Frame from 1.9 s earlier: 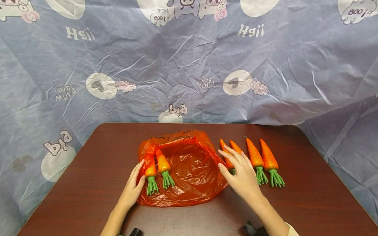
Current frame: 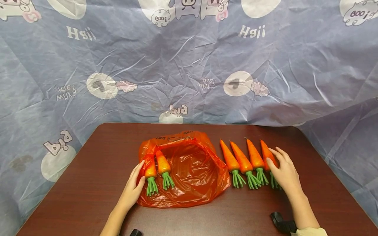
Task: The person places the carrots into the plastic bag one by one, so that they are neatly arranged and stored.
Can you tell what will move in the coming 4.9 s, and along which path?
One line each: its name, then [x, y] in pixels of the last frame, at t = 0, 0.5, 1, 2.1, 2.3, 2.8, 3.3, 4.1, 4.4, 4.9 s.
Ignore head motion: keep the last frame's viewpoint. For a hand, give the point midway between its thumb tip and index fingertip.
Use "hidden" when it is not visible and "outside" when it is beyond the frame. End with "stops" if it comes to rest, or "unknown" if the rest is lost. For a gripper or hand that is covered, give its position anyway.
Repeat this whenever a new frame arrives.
orange toy carrot with green stem: [269, 159] [270, 160] [270, 161] [268, 156] [265, 156] [255, 155] [245, 157] [232, 162] [228, 165] [220, 173]
right hand: [273, 153] [271, 161] [271, 163] [269, 159] [266, 158] [257, 159] [248, 162] [236, 169] [232, 172] [223, 180]

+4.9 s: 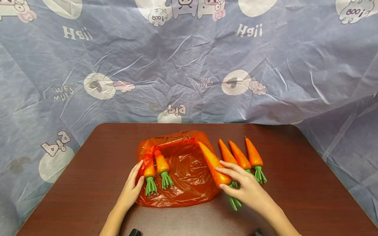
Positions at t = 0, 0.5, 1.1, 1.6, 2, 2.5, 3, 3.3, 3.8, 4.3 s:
orange toy carrot with green stem: [218, 172] [208, 179] [196, 185] [188, 177] [182, 168] [176, 163] stops
right hand: [221, 179] [212, 186] [199, 191] [191, 182] [185, 174] [177, 168] [172, 164] [172, 164] [172, 165] [174, 162]

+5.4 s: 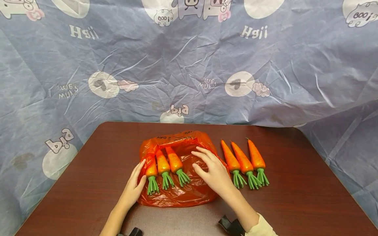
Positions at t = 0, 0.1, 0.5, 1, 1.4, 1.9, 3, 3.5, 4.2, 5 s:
orange toy carrot with green stem: [257, 159] [257, 159] [257, 159] [257, 159] [257, 159] [257, 159] [256, 158] [257, 159] [256, 153] [244, 152]
right hand: [196, 159] [199, 159] [213, 163] [240, 158] [252, 152] [261, 152] [260, 160] [260, 161] [259, 156] [248, 156]

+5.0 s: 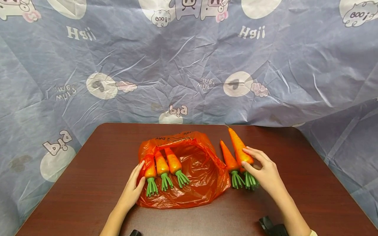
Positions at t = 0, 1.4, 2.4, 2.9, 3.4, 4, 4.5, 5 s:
orange toy carrot with green stem: [242, 153] [210, 173] [191, 163] [184, 159] [184, 160] stops
right hand: [247, 156] [213, 176] [193, 167] [185, 162] [185, 164] [187, 166] [190, 164] [198, 163]

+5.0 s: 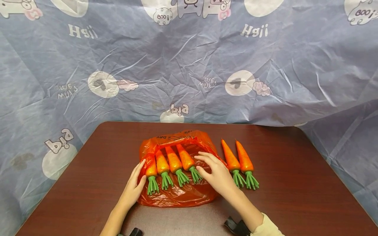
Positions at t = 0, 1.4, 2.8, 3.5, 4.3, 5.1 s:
orange toy carrot with green stem: [246, 161] [246, 161] [247, 161] [243, 157] [226, 165] [207, 178]
right hand: [199, 162] [244, 155] [249, 162] [244, 159] [228, 168] [207, 180]

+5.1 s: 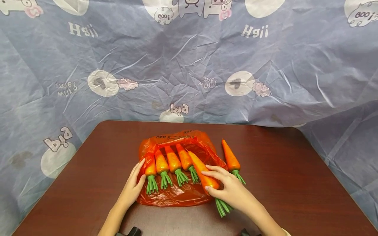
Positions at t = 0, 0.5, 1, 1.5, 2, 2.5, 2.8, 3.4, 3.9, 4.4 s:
orange toy carrot with green stem: [207, 178] [197, 164] [195, 156] [194, 155] [195, 156] [198, 160] stops
right hand: [207, 180] [198, 171] [196, 163] [195, 163] [195, 164] [193, 167] [196, 168] [218, 162] [230, 158] [232, 163]

